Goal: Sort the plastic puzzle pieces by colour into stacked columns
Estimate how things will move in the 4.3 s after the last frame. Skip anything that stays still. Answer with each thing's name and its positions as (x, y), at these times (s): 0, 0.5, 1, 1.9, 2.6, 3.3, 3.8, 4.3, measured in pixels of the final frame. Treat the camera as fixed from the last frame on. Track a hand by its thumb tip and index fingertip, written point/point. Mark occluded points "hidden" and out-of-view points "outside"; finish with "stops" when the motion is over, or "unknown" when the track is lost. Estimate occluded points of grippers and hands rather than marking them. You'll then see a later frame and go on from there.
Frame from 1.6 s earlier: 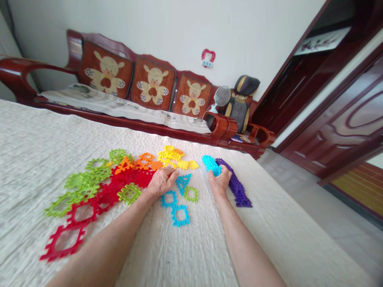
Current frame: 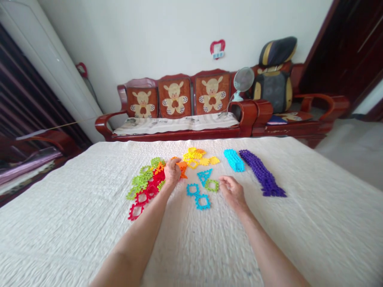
blue square puzzle piece: (203, 202) (203, 202) (203, 202) (203, 202) (209, 187) (212, 186) (215, 177) (213, 173)
green square puzzle piece: (212, 185) (212, 185) (214, 185) (219, 177) (192, 167) stops
orange square puzzle piece: (181, 169) (182, 184) stops
left hand: (175, 165)/(181, 161) (197, 203)/(198, 194) (205, 198)/(206, 188) (208, 179)/(210, 173) (188, 167)/(192, 165) (201, 177)/(208, 174) (214, 185)/(212, 173) (212, 180)/(215, 174)
right hand: (222, 183)/(219, 179) (221, 183)/(218, 179) (216, 191)/(211, 183) (220, 182)/(221, 173) (215, 188)/(212, 181) (218, 185)/(215, 178) (220, 179)/(221, 175) (220, 176)/(221, 172)

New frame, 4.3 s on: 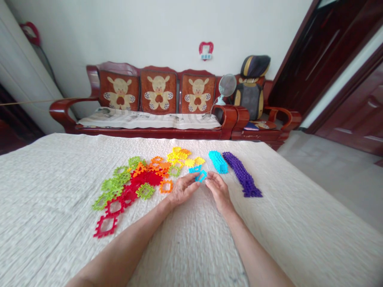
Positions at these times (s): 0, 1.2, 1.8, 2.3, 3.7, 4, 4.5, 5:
blue square puzzle piece: (201, 175) (223, 172) (223, 168) (222, 169) (221, 169) (221, 169) hidden hidden
blue square puzzle piece: (193, 178) (193, 178) (193, 178) (193, 178) (194, 172) (194, 169) (208, 169) (224, 169)
left hand: (199, 183)/(201, 176) (186, 174)/(189, 171) (186, 174)/(189, 171) (184, 173)/(187, 169) (188, 175)/(191, 172) (189, 176)/(191, 175) (191, 177)/(193, 174) (186, 175)/(190, 173)
right hand: (207, 179)/(208, 174) (220, 175)/(228, 167) (219, 169)/(226, 162) (218, 169)/(223, 161) (201, 171)/(197, 171) (195, 173)/(199, 167) (203, 170)/(210, 162) (219, 168)/(226, 162)

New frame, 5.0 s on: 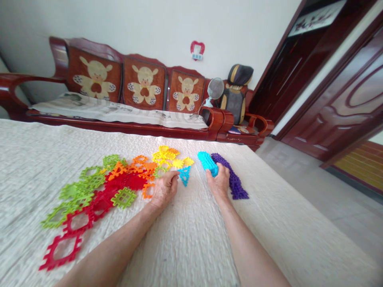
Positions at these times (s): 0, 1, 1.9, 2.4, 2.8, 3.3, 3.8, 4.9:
blue triangle puzzle piece: (187, 171) (186, 178) (189, 183) (187, 178) (192, 175) (193, 181) (188, 178) (216, 172)
blue triangle puzzle piece: (184, 178) (182, 176) (186, 186) (182, 184) (183, 183) (181, 180) stops
left hand: (174, 177)/(179, 174) (176, 184)/(183, 185) (183, 187)/(186, 179) (181, 184)/(183, 176) (180, 184)/(183, 179) (178, 181)/(181, 179) (181, 183)/(184, 180) (180, 179)/(181, 177)
right hand: (208, 170)/(215, 163) (184, 182)/(185, 174) (191, 185)/(185, 177) (193, 176)/(188, 174) (198, 176)/(192, 169) (199, 180)/(190, 173) (193, 179)/(185, 173) (217, 171)/(215, 167)

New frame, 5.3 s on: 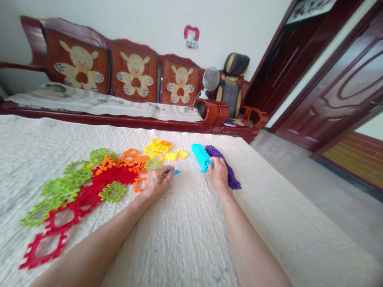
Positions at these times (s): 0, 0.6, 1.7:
blue triangle puzzle piece: (174, 171) (175, 169) (176, 164)
right hand: (212, 164)/(209, 160) (180, 169)/(177, 167) (174, 175)/(170, 171)

